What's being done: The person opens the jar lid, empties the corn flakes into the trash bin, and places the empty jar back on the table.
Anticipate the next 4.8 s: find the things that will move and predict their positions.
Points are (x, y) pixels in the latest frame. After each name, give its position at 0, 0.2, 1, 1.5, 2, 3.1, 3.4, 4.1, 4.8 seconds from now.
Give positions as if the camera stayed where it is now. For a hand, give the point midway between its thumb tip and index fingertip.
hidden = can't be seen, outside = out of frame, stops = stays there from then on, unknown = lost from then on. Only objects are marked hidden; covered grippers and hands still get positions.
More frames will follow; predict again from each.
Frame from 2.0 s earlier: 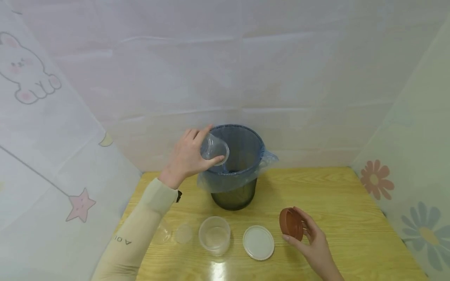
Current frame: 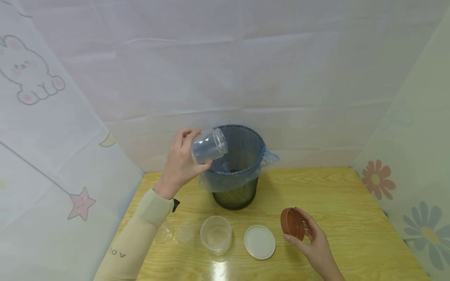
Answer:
clear plastic jar: hidden (207, 147) (206, 151) (221, 168) (242, 195) (267, 232) (274, 233) (291, 232) (296, 230)
brown jar lid: hidden (293, 225) (295, 225) (298, 223) (304, 222) (320, 227) (320, 229) (320, 226) (323, 226)

